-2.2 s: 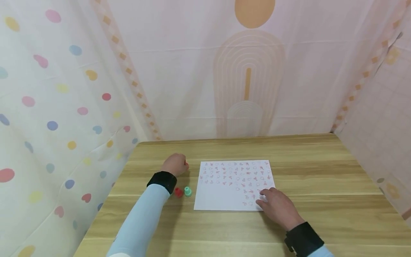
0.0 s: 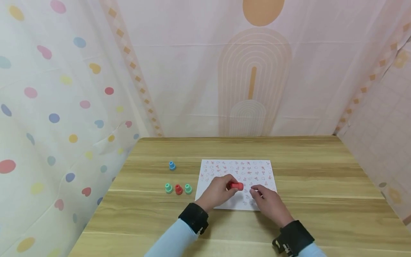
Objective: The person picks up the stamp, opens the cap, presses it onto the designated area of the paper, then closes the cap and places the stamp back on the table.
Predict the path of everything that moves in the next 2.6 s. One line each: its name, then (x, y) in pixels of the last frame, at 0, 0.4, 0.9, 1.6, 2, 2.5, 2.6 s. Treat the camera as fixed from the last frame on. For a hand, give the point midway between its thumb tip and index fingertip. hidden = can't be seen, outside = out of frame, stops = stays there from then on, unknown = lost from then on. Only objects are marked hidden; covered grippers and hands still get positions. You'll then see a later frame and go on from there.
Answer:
left hand: (228, 187) (235, 192) (236, 192) (236, 191) (237, 188) (234, 186) (233, 183)

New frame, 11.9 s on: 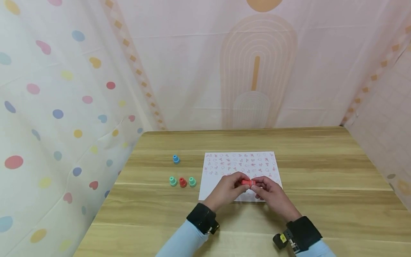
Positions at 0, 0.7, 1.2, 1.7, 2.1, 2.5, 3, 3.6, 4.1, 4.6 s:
red stamp: (247, 183) (248, 183) (245, 180) (234, 174) (224, 170) (206, 163) (182, 160) (163, 170) (162, 177) (162, 179)
small cap of the red stamp: (253, 183) (253, 183) (251, 181) (239, 176) (228, 170) (210, 164) hidden hidden hidden hidden
left hand: (240, 184) (241, 185) (237, 181) (227, 175) (217, 171) (200, 164) (178, 162) (158, 171) (156, 179) (156, 180)
right hand: (241, 183) (242, 183) (242, 179) (246, 181) (252, 187) (254, 192) stops

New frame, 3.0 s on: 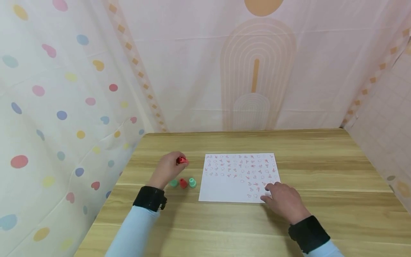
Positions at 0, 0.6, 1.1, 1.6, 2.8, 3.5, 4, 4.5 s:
red stamp: (182, 161) (164, 170) (162, 178) (162, 180) stops
left hand: (178, 162) (159, 171) (157, 180) (157, 180) (163, 159) (169, 157) stops

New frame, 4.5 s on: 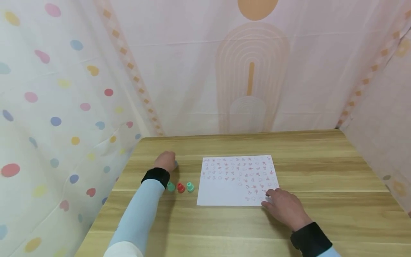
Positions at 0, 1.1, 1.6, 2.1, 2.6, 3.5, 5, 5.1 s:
blue stamp: (177, 164) (181, 156) (190, 159) (202, 167) (219, 183) (244, 190) (243, 188) (242, 187)
small cap of the blue stamp: hidden hidden hidden hidden (223, 184) (249, 190) (249, 188) (250, 187)
left hand: (165, 160) (171, 157) (181, 160) (193, 169) (211, 185) (235, 192) (235, 189) (234, 189)
right hand: (255, 199) (251, 198) (251, 198) (250, 197) (246, 197) (240, 188) stops

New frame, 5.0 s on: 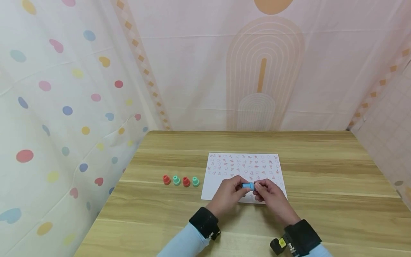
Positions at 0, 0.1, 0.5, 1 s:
blue stamp: (249, 186) (247, 185) (241, 180) (234, 173)
left hand: (241, 187) (240, 186) (234, 180) (227, 174)

